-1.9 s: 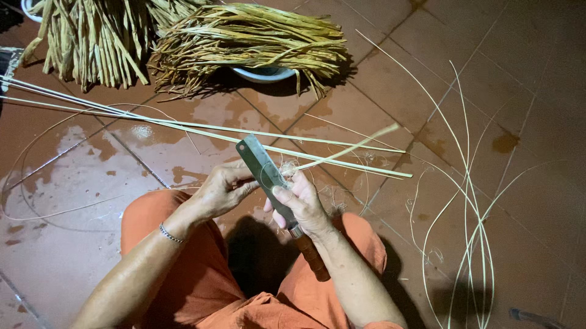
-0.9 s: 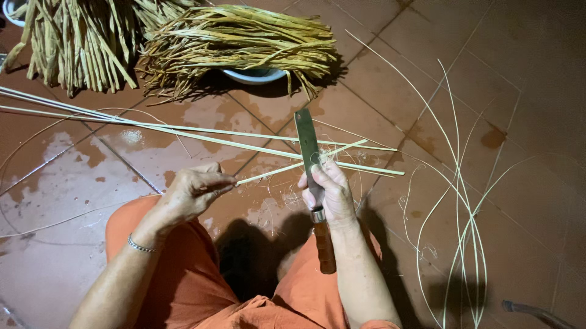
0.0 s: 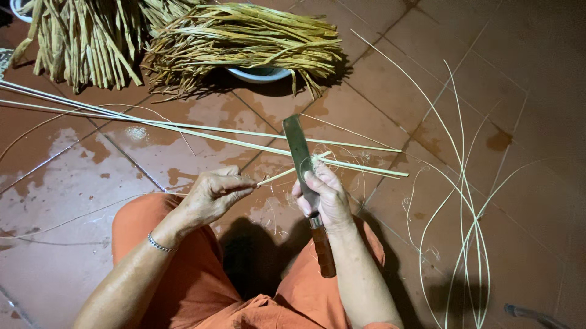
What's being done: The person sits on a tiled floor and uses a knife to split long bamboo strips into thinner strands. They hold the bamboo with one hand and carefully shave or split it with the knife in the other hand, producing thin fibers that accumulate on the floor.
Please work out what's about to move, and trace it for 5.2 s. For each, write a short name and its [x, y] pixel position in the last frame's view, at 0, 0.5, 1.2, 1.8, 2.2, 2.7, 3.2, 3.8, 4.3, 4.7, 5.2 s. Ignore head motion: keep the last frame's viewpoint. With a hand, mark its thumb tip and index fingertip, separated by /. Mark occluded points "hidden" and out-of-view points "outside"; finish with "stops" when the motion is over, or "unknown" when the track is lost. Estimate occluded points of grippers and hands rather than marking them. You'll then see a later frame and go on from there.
wooden-handled knife: [309, 194] [316, 195] [281, 209] [271, 206] [275, 196] [304, 193] [338, 188] [304, 202] [298, 205] [309, 200] [332, 192]
long thin bamboo strip: [266, 182] [256, 169] [233, 161] [237, 138] [237, 135] [259, 144] [269, 165] [275, 174] [277, 185] [272, 183] [274, 176]
left hand: [248, 193]/[255, 184] [247, 178]/[247, 169] [254, 160]/[253, 153] [247, 153]/[249, 161] [249, 146]/[253, 154] [246, 149]/[253, 147] [246, 168]/[247, 168] [268, 176]/[267, 181] [267, 187]/[270, 191] [251, 187]/[253, 195] [226, 184]/[228, 192]
right hand: [309, 173]/[302, 165] [317, 176]/[308, 152] [275, 188]/[273, 175] [304, 195]/[313, 185] [274, 190]/[269, 181] [302, 182]/[297, 176] [344, 169]/[345, 149] [302, 191]/[298, 163] [298, 188]/[296, 181] [312, 183]/[308, 179] [339, 173]/[334, 172]

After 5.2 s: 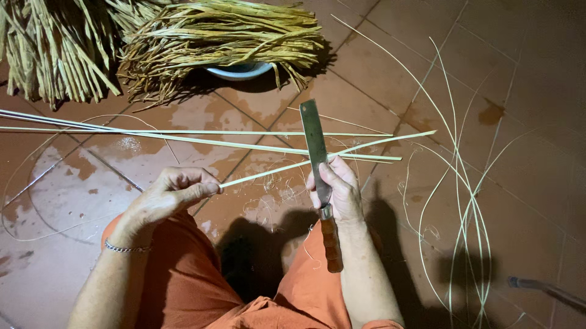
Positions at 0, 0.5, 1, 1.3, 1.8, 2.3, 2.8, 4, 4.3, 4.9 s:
wooden-handled knife: [321, 185] [295, 198] [346, 183] [282, 203] [305, 193] [278, 207] [296, 197] [278, 207] [297, 198] [326, 182]
long thin bamboo strip: [261, 175] [260, 175] [279, 156] [287, 170] [272, 178] [286, 176] [269, 185] [286, 177] [269, 186] [246, 155]
left hand: [213, 186]/[216, 195] [246, 185]/[249, 182] [226, 176]/[228, 174] [258, 178]/[262, 181] [246, 183]/[246, 185] [260, 185]/[257, 192] [252, 188]/[252, 198] [260, 189]/[266, 180] [255, 192]/[254, 195] [256, 188]/[248, 178]
right hand: [326, 165]/[321, 165] [291, 180]/[284, 167] [353, 165]/[340, 140] [279, 191]/[275, 172] [304, 176]/[303, 163] [274, 194]/[273, 183] [299, 183]/[293, 181] [277, 192]/[275, 184] [298, 181]/[293, 181] [331, 160]/[321, 152]

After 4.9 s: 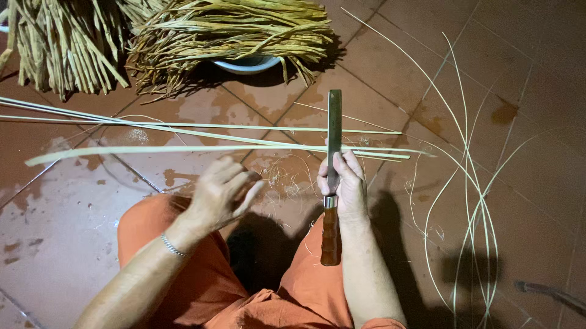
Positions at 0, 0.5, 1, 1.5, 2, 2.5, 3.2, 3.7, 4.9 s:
wooden-handled knife: [332, 177] [300, 196] [325, 188] [320, 191] [297, 200] [306, 201] [316, 193] [303, 197] [320, 192]
long thin bamboo strip: [252, 148] [167, 128] [294, 119] [375, 145] [359, 145] [368, 155] [362, 153] [349, 153] [342, 160]
left hand: [262, 181]/[254, 171] [196, 125]/[212, 121] [255, 130]/[249, 132] [265, 140]/[264, 138] [277, 170]/[284, 166] [277, 183]/[277, 186] [241, 185]/[243, 187] [269, 183]/[271, 177] [241, 182]/[243, 185]
right hand: [339, 155]/[329, 146] [298, 177]/[283, 170] [333, 170]/[324, 164] [325, 167]/[315, 154] [293, 182]/[289, 164] [306, 182]/[299, 179] [320, 173]/[311, 170] [303, 177]/[299, 170] [324, 172]/[316, 171]

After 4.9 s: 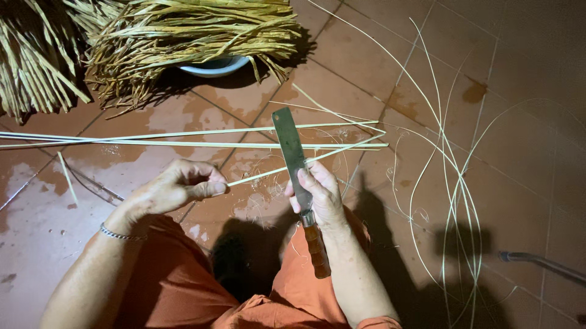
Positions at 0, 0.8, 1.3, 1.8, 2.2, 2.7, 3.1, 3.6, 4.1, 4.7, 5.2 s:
wooden-handled knife: [302, 191] [277, 205] [293, 196] [288, 199] [286, 201] [291, 198] [307, 192] [307, 189] [276, 206] [298, 194] [315, 187]
long thin bamboo strip: [320, 157] [312, 158] [308, 161] [303, 161] [299, 162] [300, 164] [275, 175] [273, 168] [291, 162] [270, 178] [269, 170]
left hand: [221, 189]/[224, 192] [260, 183]/[264, 178] [245, 189]/[246, 193] [252, 191]/[253, 192] [254, 188]/[259, 189] [247, 190]/[249, 194] [233, 192]/[235, 197] [241, 185]/[244, 173] [258, 186]/[260, 179] [247, 189]/[250, 194] [228, 188]/[232, 187]
right hand: [304, 171]/[296, 171] [274, 187]/[273, 176] [294, 175]/[289, 177] [285, 177]/[283, 173] [282, 179]/[279, 175] [291, 176]/[287, 178] [309, 169]/[297, 166] [311, 166]/[306, 168] [273, 188]/[270, 178] [300, 173]/[289, 170] [319, 165]/[306, 156]

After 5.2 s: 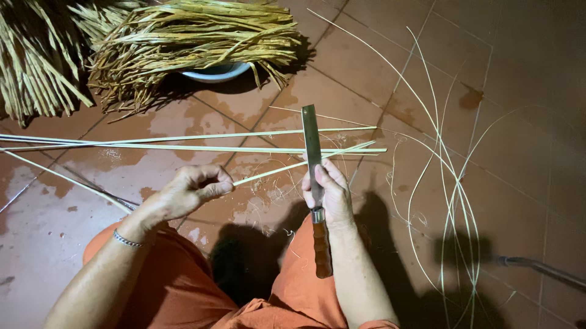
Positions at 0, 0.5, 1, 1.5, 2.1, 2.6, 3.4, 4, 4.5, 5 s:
wooden-handled knife: [316, 190] [288, 203] [279, 209] [299, 198] [293, 201] [305, 195] [318, 189] [305, 200] [297, 201] [293, 205]
long thin bamboo strip: [270, 173] [294, 165] [287, 169] [272, 178] [268, 184] [267, 181] [270, 175] [269, 164] [274, 169] [267, 177]
left hand: [229, 190]/[233, 189] [261, 185]/[261, 185] [261, 184]/[267, 180] [255, 185]/[256, 192] [252, 191]/[253, 197] [235, 193]/[237, 198] [226, 190]/[227, 195] [247, 179]/[247, 178] [265, 177]/[262, 170] [244, 149]/[245, 158]
right hand: [320, 168]/[307, 159] [285, 182]/[279, 172] [276, 191]/[273, 178] [300, 177]/[297, 168] [294, 181]/[289, 180] [308, 174]/[301, 173] [325, 168]/[313, 160] [306, 178]/[295, 158] [296, 179]/[291, 166] [291, 183]/[285, 170]

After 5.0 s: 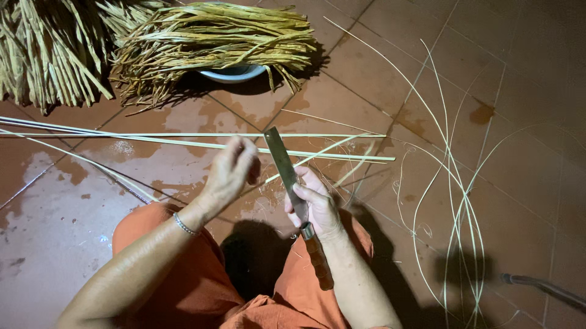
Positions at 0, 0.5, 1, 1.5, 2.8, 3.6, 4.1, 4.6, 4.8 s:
wooden-handled knife: [299, 207] [321, 198] [311, 202] [292, 206] [322, 192] [298, 203] [318, 194] [296, 204] [293, 204]
long thin bamboo strip: [275, 177] [291, 171] [285, 162] [299, 163] [281, 170] [308, 167] [286, 177] [307, 168] [306, 168]
left hand: [254, 149]/[254, 158] [265, 181]/[266, 195] [268, 171]/[267, 162] [270, 175]/[268, 178] [243, 179]/[244, 187] [273, 181]/[276, 185] [261, 184]/[260, 190] [275, 180]/[273, 181] [276, 178]/[279, 180]
right hand: [298, 185]/[293, 171] [324, 176]/[319, 157] [313, 178]/[303, 156] [289, 183]/[287, 170] [326, 169]/[323, 163] [298, 183]/[295, 175] [321, 171]/[314, 171] [296, 182]/[293, 174] [294, 185]/[291, 176]

